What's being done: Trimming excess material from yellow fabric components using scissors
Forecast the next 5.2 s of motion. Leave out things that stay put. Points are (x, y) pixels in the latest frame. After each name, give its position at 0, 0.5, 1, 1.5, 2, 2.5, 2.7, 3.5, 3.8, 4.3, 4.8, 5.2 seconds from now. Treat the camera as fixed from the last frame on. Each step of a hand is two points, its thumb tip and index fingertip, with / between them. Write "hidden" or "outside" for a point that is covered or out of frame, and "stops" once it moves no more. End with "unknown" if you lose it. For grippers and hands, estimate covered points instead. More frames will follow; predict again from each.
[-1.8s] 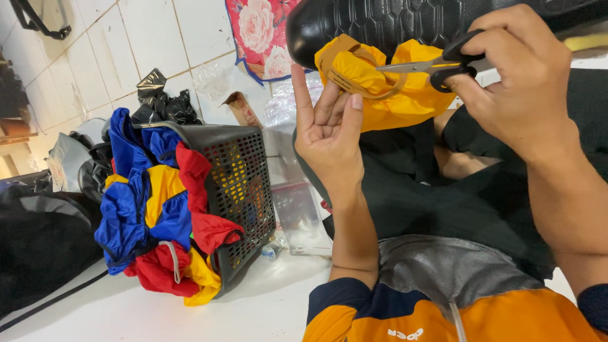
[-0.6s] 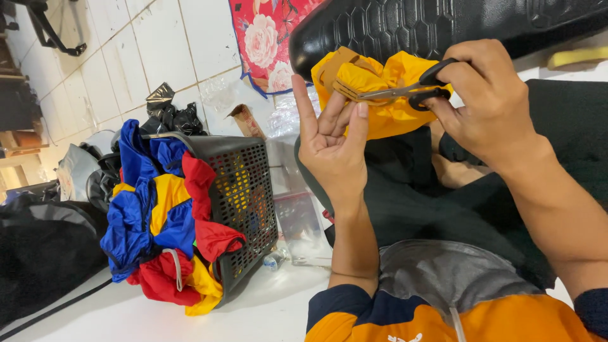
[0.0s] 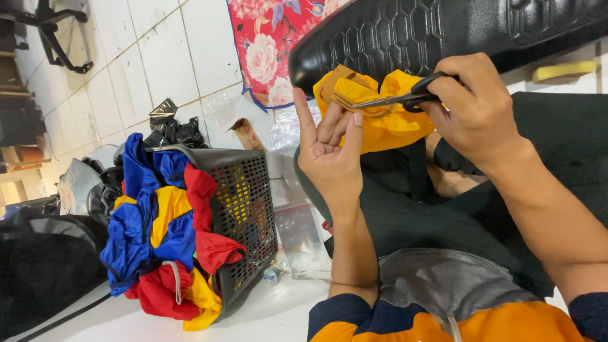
yellow fabric cover with tan straps: (375, 114) (382, 103) (395, 98) (402, 91) (395, 107) (416, 110) (417, 103) (431, 103) (406, 65) outside outside outside
black-handled scissors: (404, 99) (439, 81) (518, 43) hidden outside outside outside stops
left hand: (358, 122)/(298, 93) (353, 120)/(297, 89) (351, 100)/(307, 76) (348, 98)/(319, 73) (364, 108)/(340, 75) (396, 146)/(391, 123) (393, 139)/(390, 112) (400, 118)/(398, 73) (390, 48)/outside outside outside outside
right hand: (430, 91)/(432, 90) (450, 90)/(468, 75) (442, 69)/(461, 59) (498, 39)/(519, 13) outside outside outside/(529, 6) (594, 11)/(593, 53) (605, 37)/outside outside outside outside

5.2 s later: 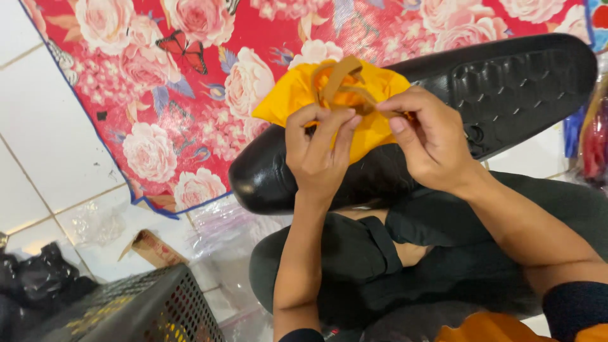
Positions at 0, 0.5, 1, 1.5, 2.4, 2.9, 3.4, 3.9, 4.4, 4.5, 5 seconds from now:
yellow fabric cover with tan straps: (340, 100) (381, 121) (364, 124) (356, 121) (363, 123) (363, 157) (373, 142) (385, 131) (405, 123) (402, 122) (380, 123)
black-handled scissors: (474, 141) (474, 141) (474, 141) (474, 141) (474, 141) (454, 137) (463, 144) hidden hidden hidden (445, 135)
left hand: (356, 118)/(348, 109) (382, 141)/(379, 135) (361, 155)/(363, 139) (360, 158)/(364, 140) (347, 144)/(341, 132) (359, 140)/(351, 134) (377, 164)/(381, 175) (388, 187)/(394, 196) (415, 180)/(415, 138) (420, 186)/(423, 144) (387, 165)/(389, 143)
right hand: (392, 120)/(382, 107) (415, 135)/(397, 126) (388, 137)/(380, 130) (394, 130)/(376, 122) (479, 161)/(509, 123) (476, 138)/(482, 127) (434, 135)/(464, 117) (411, 152)/(422, 158) (428, 141)/(443, 147) (424, 145)/(439, 147) (462, 152)/(469, 135)

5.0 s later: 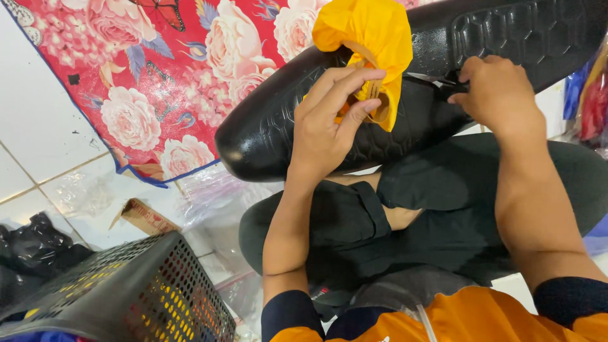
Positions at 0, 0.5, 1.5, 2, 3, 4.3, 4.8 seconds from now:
yellow fabric cover with tan straps: (371, 52) (349, 56) (337, 57) (337, 60) (338, 63) (331, 60) (332, 59)
black-handled scissors: (443, 82) (438, 82) (421, 87) (399, 99) (402, 96) (399, 93) (403, 91)
left hand: (376, 105)/(379, 76) (360, 92)/(349, 82) (353, 95)/(363, 70) (360, 101)/(374, 79) (362, 104)/(377, 83) (360, 102)/(359, 74) (359, 102)/(360, 75)
right hand: (459, 101)/(468, 81) (461, 96)/(467, 84) (427, 115)/(449, 82) (410, 126)/(425, 94) (415, 114)/(427, 91) (410, 112)/(432, 84) (412, 109)/(432, 86)

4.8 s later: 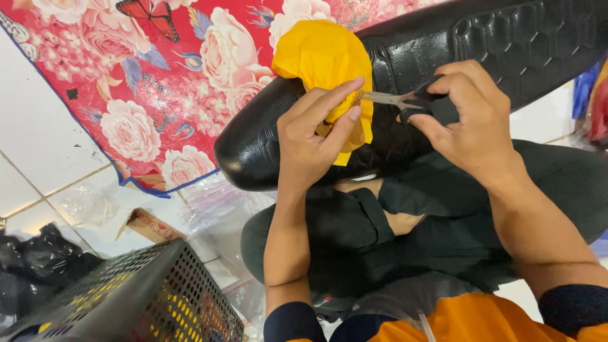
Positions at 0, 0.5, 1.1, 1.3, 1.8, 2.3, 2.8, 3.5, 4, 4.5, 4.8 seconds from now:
yellow fabric cover with tan straps: (329, 70) (335, 73) (367, 152) (394, 184) (406, 194) (466, 271) (470, 261) (474, 267) (488, 278) (453, 251) (463, 254)
black-handled scissors: (403, 101) (407, 99) (446, 81) (444, 87) (461, 123) outside stops
left hand: (357, 113)/(358, 86) (356, 113)/(360, 82) (354, 162)/(343, 149) (364, 192)/(359, 180) (371, 199)/(365, 173) (442, 263)/(450, 227) (460, 264)/(454, 250) (461, 281)/(455, 271) (487, 341)/(443, 286) (413, 235)/(425, 218) (400, 225)/(392, 203)
right hand: (414, 117)/(434, 93) (414, 109)/(430, 93) (449, 76)/(449, 61) (446, 80)/(455, 60) (431, 105)/(426, 90) (464, 260)/(469, 243) (483, 233)/(465, 234) (476, 252)/(466, 252) (476, 246)/(478, 238) (481, 257)/(459, 248) (489, 260)/(476, 254)

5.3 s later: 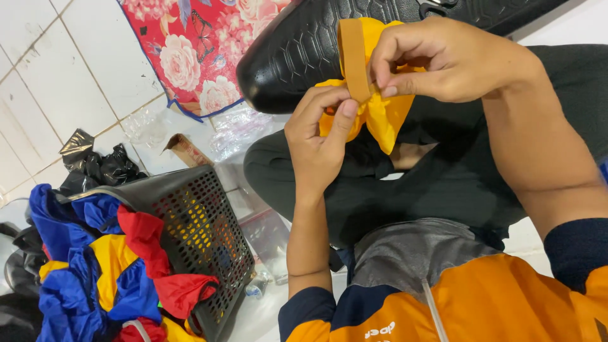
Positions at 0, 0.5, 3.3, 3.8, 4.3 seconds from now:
yellow fabric cover with tan straps: (371, 90) (372, 97) (403, 70) (386, 59) (384, 54)
left hand: (354, 106)/(352, 97) (349, 100)/(348, 95) (316, 132)/(321, 120) (267, 116)/(268, 95) (281, 102)/(282, 84)

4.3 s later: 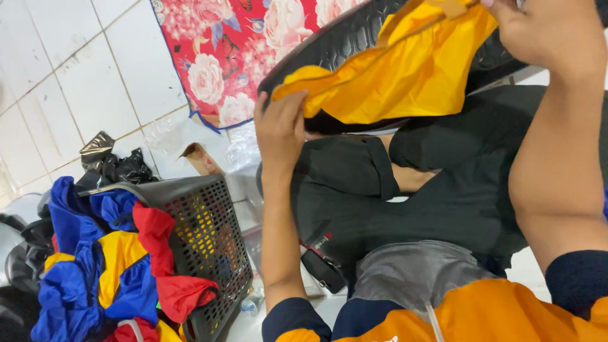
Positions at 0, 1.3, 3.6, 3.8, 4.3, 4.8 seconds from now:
yellow fabric cover with tan straps: (399, 71) (380, 89) (351, 66) (348, 68) (349, 63) (359, 66)
left hand: (301, 108)/(304, 92) (264, 115)/(260, 107) (330, 84)/(333, 74) (323, 87)/(326, 73) (332, 90)/(336, 77) (335, 83)/(326, 68)
right hand: outside (379, 89)/(366, 86) (461, 58)/(436, 52) (441, 66)/(418, 60) (348, 91)/(346, 81) (343, 102)/(345, 94)

